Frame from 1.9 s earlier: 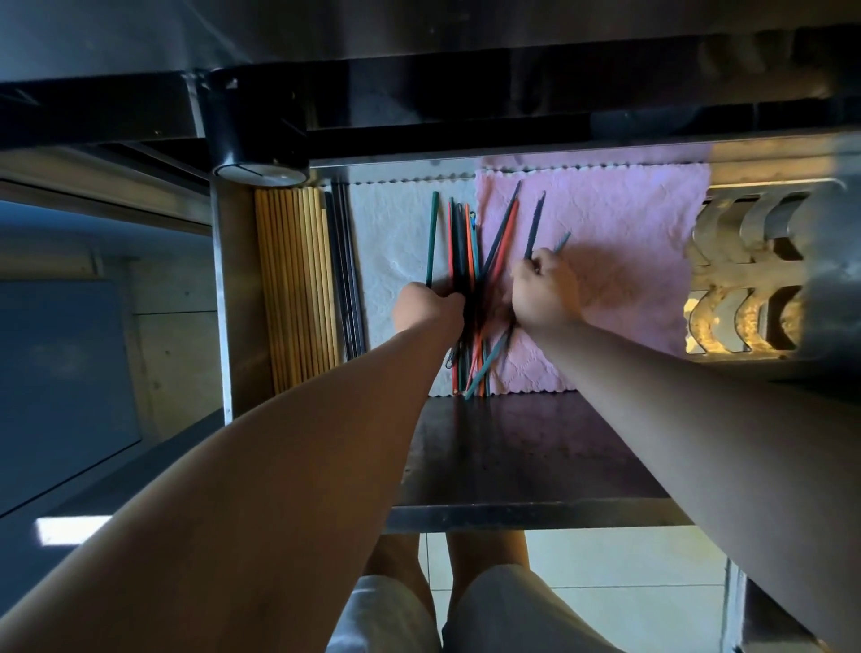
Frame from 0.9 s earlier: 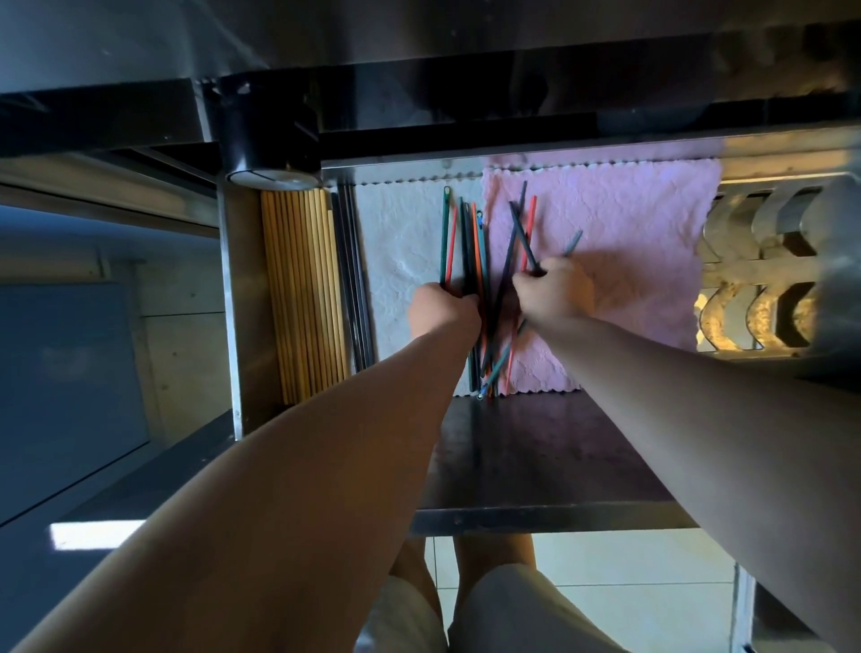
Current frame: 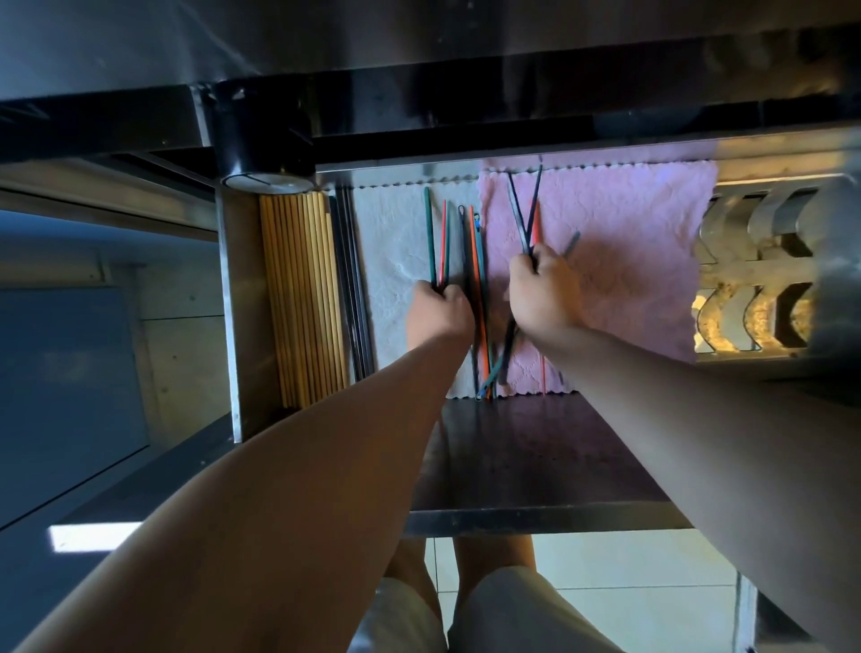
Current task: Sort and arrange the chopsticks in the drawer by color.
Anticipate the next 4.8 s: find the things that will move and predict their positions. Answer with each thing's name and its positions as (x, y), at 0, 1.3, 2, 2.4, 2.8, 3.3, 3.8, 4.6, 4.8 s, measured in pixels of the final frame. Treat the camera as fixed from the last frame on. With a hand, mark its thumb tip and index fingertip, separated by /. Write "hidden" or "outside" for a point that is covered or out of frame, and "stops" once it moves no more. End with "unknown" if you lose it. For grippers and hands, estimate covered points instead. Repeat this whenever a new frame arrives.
bunch of dark green chopsticks: (436, 288) (420, 291) (443, 298) (444, 299) (432, 299) (428, 301) (468, 297) (459, 292) (406, 307)
bunch of blue and teal chopsticks: (529, 273) (514, 280) (601, 293) (570, 300) (576, 301) (573, 303) (586, 307) (578, 313) (519, 317)
red chopstick: (444, 292) (423, 294) (442, 308) (442, 312) (434, 317) (428, 314) (473, 310) (545, 295) (545, 295)
red chopstick: (541, 289) (537, 287) (575, 283) (564, 286) (569, 284) (598, 279) stops
left hand: (444, 292)/(446, 298) (427, 297)/(439, 300) (456, 290)/(460, 302) (455, 287)/(458, 303) (444, 296)/(455, 303) (434, 293)/(441, 294) (480, 291)/(483, 307) (464, 294)/(477, 301) (409, 310)/(423, 307)
right hand: (520, 260)/(517, 278) (507, 266)/(511, 266) (571, 270)/(573, 277) (535, 289)/(562, 294) (546, 296)/(552, 299) (556, 282)/(547, 288) (557, 282)/(549, 289) (558, 276)/(535, 307) (498, 287)/(483, 318)

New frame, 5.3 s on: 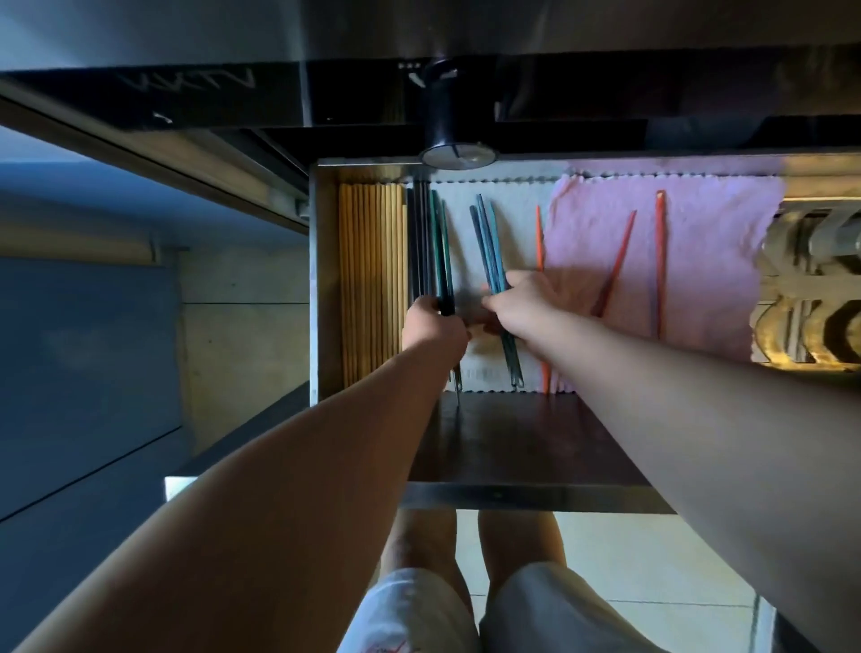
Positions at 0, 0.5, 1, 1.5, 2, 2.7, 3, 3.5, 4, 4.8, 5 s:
bunch of blue and teal chopsticks: (499, 292) (467, 288) stops
left hand: (455, 322)/(452, 305) (432, 323)/(421, 304) (418, 339)/(445, 270) (410, 338)/(444, 275) (406, 341)/(439, 277) (402, 339)/(441, 286) (406, 348)/(448, 287) (395, 343)/(431, 282) (394, 343)/(438, 284) (408, 337)/(455, 278) (404, 338)/(449, 277)
right hand: (479, 300)/(481, 294) (497, 294)/(488, 289) (471, 286)/(488, 282) (481, 282)/(482, 281) (464, 270)/(470, 271) (460, 276)/(461, 279) (454, 260)/(469, 268) (440, 263)/(445, 274) (443, 278)/(447, 278) (468, 258)/(465, 269) (461, 265)/(460, 274)

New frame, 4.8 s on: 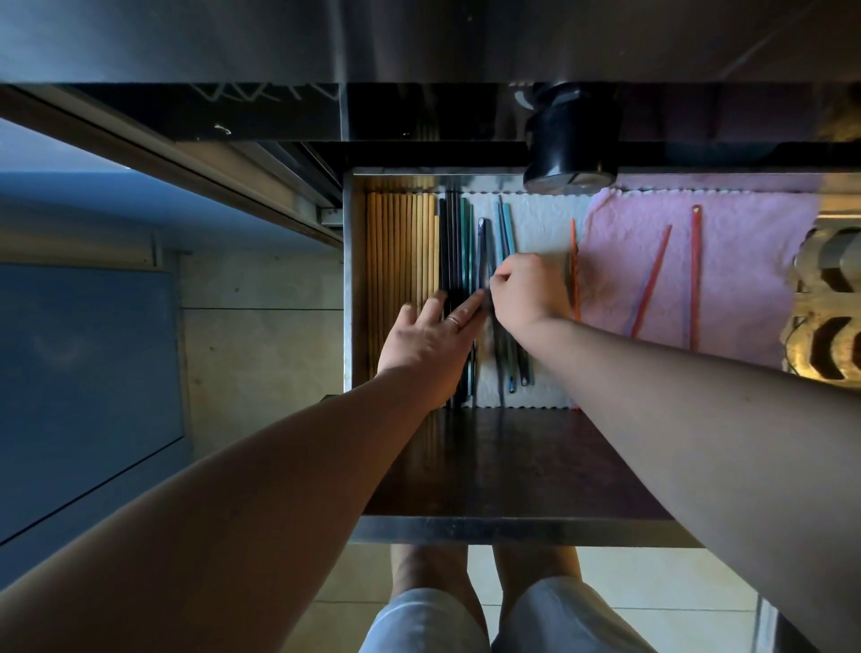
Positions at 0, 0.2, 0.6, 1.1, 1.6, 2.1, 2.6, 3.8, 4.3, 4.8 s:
red chopstick: (643, 310) (643, 310) (643, 310) (643, 310) (643, 310) (643, 310) (643, 310) (643, 310) (640, 314) (550, 304)
red chopstick: (696, 299) (696, 299) (696, 299) (696, 299) (696, 299) (696, 299) (696, 299) (696, 299) (693, 304) (594, 308)
left hand: (440, 353)/(490, 293) (436, 354)/(485, 292) (442, 358)/(486, 295) (442, 359)/(487, 295) (441, 358)/(487, 298) (443, 358)/(478, 298) (441, 353)/(491, 298) (563, 340)/(557, 325) (632, 353)/(618, 337) (566, 330)/(544, 350)
right hand: (502, 272)/(498, 282) (495, 279)/(492, 288) (506, 293)/(497, 299) (524, 291)/(519, 294) (508, 286)/(515, 296) (491, 296)/(499, 317) (522, 291)/(527, 281) (663, 308)/(655, 303) (694, 314)/(699, 316) (585, 323)/(590, 324)

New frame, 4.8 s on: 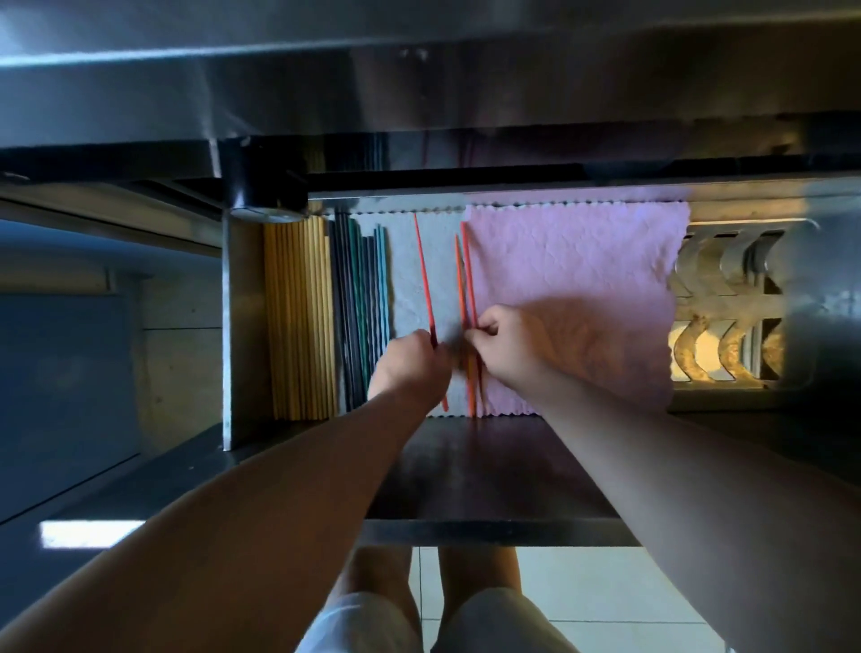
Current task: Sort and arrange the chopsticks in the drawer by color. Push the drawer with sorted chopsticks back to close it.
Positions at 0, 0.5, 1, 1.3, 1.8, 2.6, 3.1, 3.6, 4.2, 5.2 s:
stainless steel drawer: (585, 342) (585, 342) (585, 342) (585, 342) (585, 342) (585, 342) (585, 342) (585, 342) (607, 360) (606, 304)
red chopstick: (430, 315) (384, 325) (370, 326) (360, 326) stops
red chopstick: (475, 318) (406, 324) (391, 325) (377, 325) (371, 322) stops
orange chopstick: (465, 326) (465, 326) (465, 326) (465, 326) (457, 323) (405, 323) (374, 324) (371, 333) stops
left hand: (445, 340)/(431, 359) (395, 359)/(382, 373) (370, 365)/(400, 302) (366, 372)/(389, 306) (370, 368)/(405, 309) (369, 370)/(394, 309) (355, 373)/(385, 311) (377, 412)/(379, 389) (394, 592)/(417, 570) (418, 536)/(431, 494)
right hand: (467, 332)/(474, 334) (420, 344)/(421, 350) (428, 326)/(419, 319) (420, 326)/(408, 320) (456, 311)/(456, 299) (422, 324)/(427, 329) (418, 327)/(408, 334) (433, 355)/(428, 348) (547, 558)/(519, 556) (607, 511)/(586, 497)

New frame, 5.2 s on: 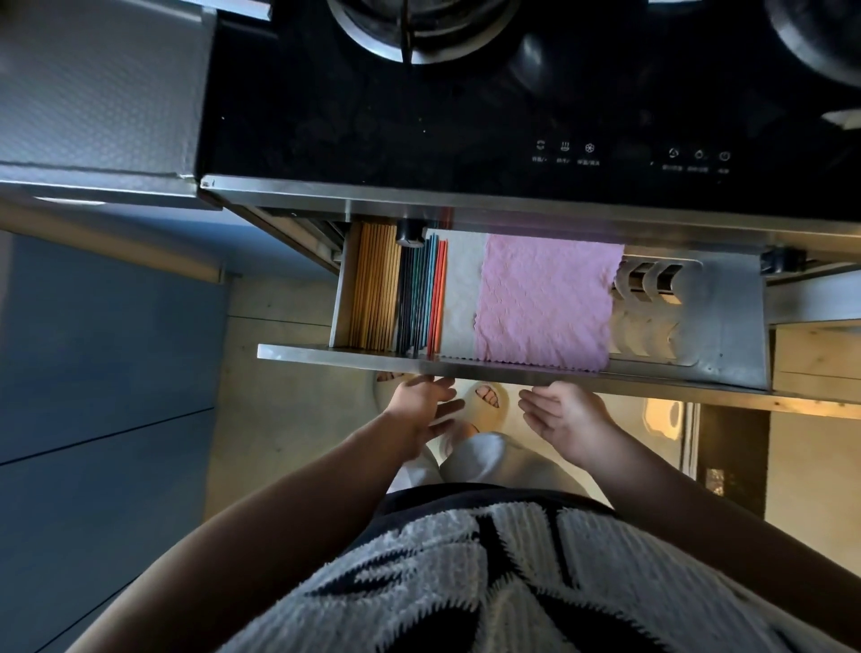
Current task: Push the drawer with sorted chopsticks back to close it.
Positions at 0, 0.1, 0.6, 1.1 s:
stainless steel drawer: (554, 310) (553, 299) (554, 268) (545, 244)
left hand: (449, 394)/(457, 379) (451, 381)/(457, 363) (458, 312)/(462, 291) (472, 266)/(460, 244)
right hand: (537, 394)/(529, 390) (537, 380)/(529, 377) (541, 311)/(532, 301) (546, 268)/(535, 252)

